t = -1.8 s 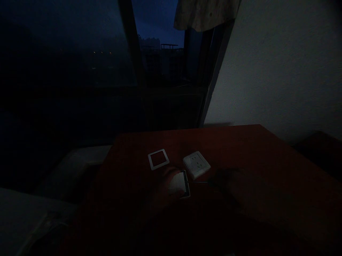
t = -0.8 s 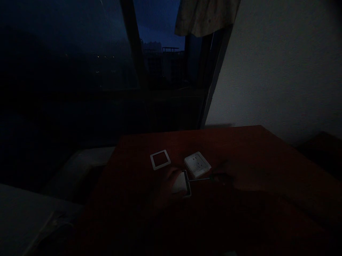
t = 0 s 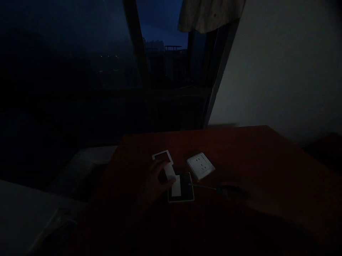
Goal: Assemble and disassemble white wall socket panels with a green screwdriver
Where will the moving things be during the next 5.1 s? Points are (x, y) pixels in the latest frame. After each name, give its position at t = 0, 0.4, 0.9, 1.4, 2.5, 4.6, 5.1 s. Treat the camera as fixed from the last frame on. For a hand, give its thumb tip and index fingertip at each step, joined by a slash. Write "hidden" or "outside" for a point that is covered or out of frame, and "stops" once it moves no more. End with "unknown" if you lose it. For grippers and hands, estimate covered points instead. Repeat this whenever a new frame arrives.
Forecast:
green screwdriver: (219, 190) (217, 189) (215, 189) (207, 186) (216, 201) (197, 167) (196, 167)
white rocker switch cover: (169, 171) (161, 165) (163, 160) (162, 163) stops
white rocker switch cover: (176, 187) (176, 187) (176, 187) (177, 185) (163, 158) (165, 157) (165, 157)
left hand: (172, 178)/(170, 164) (163, 170)/(162, 158) (167, 178)/(169, 163) (176, 196)/(177, 174) (168, 160)/(160, 156) (186, 200)/(179, 172) (186, 200)/(180, 172)
right hand: (225, 193)/(217, 193) (224, 193)/(214, 192) (220, 192)/(211, 192) (213, 193)/(205, 189) (219, 200)/(213, 204) (193, 164)/(196, 166) (188, 157)/(193, 155)

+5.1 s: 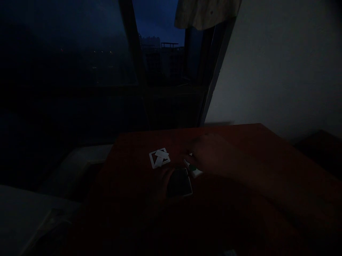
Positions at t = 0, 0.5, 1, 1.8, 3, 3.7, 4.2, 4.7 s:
right hand: (185, 154)/(189, 152) (182, 158)/(191, 152) (188, 153)/(190, 145) (191, 164)/(186, 152) (191, 150)/(190, 147) (192, 154)/(191, 145) (194, 163)/(186, 151) (195, 164)/(187, 153)

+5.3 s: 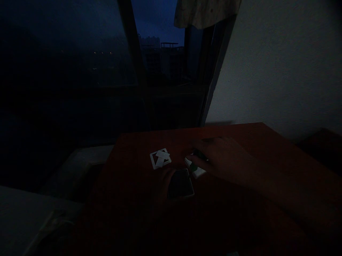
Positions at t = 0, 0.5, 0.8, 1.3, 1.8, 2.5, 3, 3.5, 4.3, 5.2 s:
green screwdriver: (195, 164) (196, 163) (196, 165) (198, 164) (198, 164) (199, 161) (212, 161) (229, 177) (226, 181) (223, 176)
left hand: (183, 197)/(177, 170) (183, 197)/(177, 171) (184, 197)/(178, 170) (183, 197)/(178, 170) (183, 197)/(177, 170) (183, 197)/(178, 169) (184, 185)/(187, 172) (186, 178)/(187, 179) (188, 178)/(189, 180) (145, 179)/(149, 178)
right hand: (194, 157)/(194, 152) (197, 168)/(187, 152) (195, 160)/(195, 153) (201, 164)/(195, 155) (202, 167)/(189, 156) (200, 167)/(192, 155) (216, 156)/(209, 152) (237, 172)/(230, 167) (231, 176)/(224, 171) (229, 169)/(223, 167)

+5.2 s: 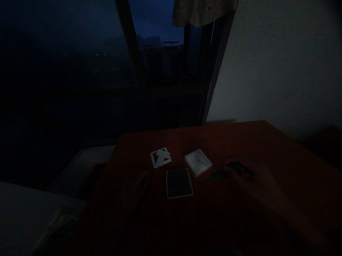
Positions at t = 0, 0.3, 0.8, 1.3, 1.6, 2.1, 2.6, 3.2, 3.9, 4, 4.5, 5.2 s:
green screwdriver: (221, 174) (219, 172) (207, 168) (191, 168) (189, 169) (180, 165) (177, 166) (179, 165) (180, 166) (181, 167) (183, 165) (182, 164)
white-edged switch panel with dark face: (179, 183) (179, 183) (179, 183) (179, 183) (181, 182) (186, 183) stops
left hand: (145, 178)/(150, 177) (148, 176)/(148, 173) (137, 181)/(140, 182) (170, 194)/(167, 173) (177, 195)/(171, 170) (187, 196)/(180, 168) (186, 193)/(179, 169) stops
right hand: (227, 168)/(222, 165) (225, 166)/(221, 163) (214, 160)/(211, 159) (194, 161)/(192, 160) (193, 163)/(189, 161) (171, 161)/(179, 159) (168, 166)/(163, 155) (180, 168)/(163, 153) (172, 160)/(177, 153) (173, 158)/(180, 155) (178, 155)/(182, 150) (180, 165)/(175, 153)

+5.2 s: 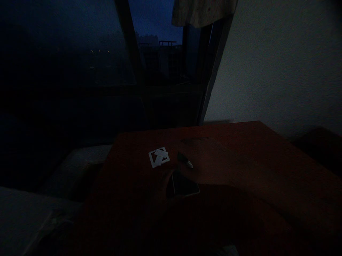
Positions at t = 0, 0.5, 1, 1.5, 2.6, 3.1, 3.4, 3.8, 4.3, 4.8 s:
green screwdriver: (182, 163) (183, 163) (182, 165) (182, 164) (180, 167) (182, 164) (182, 166) (182, 164) (182, 165) (192, 163)
right hand: (180, 164)/(174, 152) (180, 158)/(179, 147) (179, 158)/(181, 153) (180, 162)/(177, 153) (178, 173)/(169, 161) (181, 167)/(172, 152) (184, 168)/(171, 156) (183, 164)/(174, 156) (183, 167)/(172, 153) (199, 165)/(188, 156)

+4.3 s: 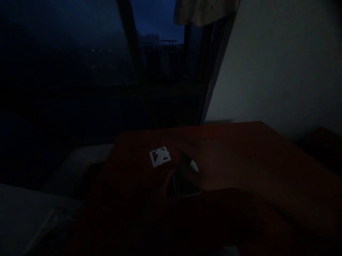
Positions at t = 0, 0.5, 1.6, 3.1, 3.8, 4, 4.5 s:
green screwdriver: (184, 164) (194, 163) (220, 185) (217, 178) (208, 181) stops
left hand: (182, 193)/(175, 168) (181, 194)/(175, 169) (177, 182)/(180, 183) (182, 195)/(181, 173) (187, 204)/(188, 174) (187, 204)/(189, 174) (186, 200)/(186, 171)
right hand: (185, 167)/(174, 152) (201, 164)/(190, 155) (234, 178)/(231, 178) (228, 182)/(220, 178) (213, 187)/(210, 183) stops

